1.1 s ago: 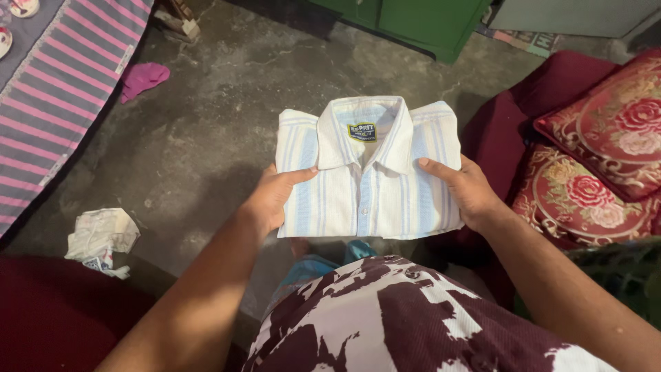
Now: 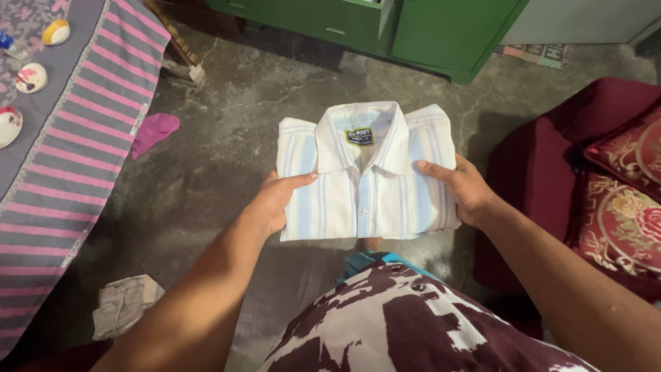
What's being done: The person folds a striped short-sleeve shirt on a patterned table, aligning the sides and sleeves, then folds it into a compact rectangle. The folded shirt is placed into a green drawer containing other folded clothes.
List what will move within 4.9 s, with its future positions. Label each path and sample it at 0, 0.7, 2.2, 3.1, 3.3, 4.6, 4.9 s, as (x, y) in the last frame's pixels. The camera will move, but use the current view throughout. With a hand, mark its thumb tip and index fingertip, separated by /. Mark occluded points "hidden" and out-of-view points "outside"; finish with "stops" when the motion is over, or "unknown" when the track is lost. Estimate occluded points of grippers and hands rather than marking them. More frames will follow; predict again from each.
folded white and blue striped shirt: (368, 177) (368, 148) (346, 122) (330, 125) (325, 124) (345, 114) (363, 112)
left hand: (315, 176)/(309, 166) (311, 144)/(315, 141) (291, 108)/(294, 105) (277, 111)/(282, 110) (273, 109)/(279, 108) (295, 101)/(297, 96) (313, 96)/(314, 96)
right hand: (421, 165)/(425, 158) (422, 132)/(422, 125) (398, 115)/(398, 114) (376, 116)/(377, 119) (372, 114)/(372, 118) (396, 119)/(393, 112) (411, 120)/(410, 112)

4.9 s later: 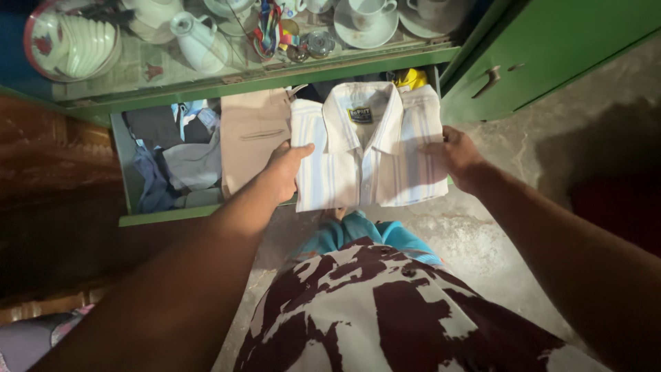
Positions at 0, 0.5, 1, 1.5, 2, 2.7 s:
folded white and blue striped shirt: (369, 149) (370, 136) (359, 130) (367, 139) (365, 149) (373, 177)
left hand: (312, 147)/(314, 143) (315, 135)/(316, 133) (306, 140)/(306, 139) (314, 158)/(310, 161) (309, 170)/(286, 162) (370, 214)/(359, 176)
right hand: (423, 148)/(421, 136) (424, 134)/(421, 124) (411, 124)/(412, 114) (418, 126)/(424, 118) (419, 144)/(435, 110) (396, 213)/(399, 163)

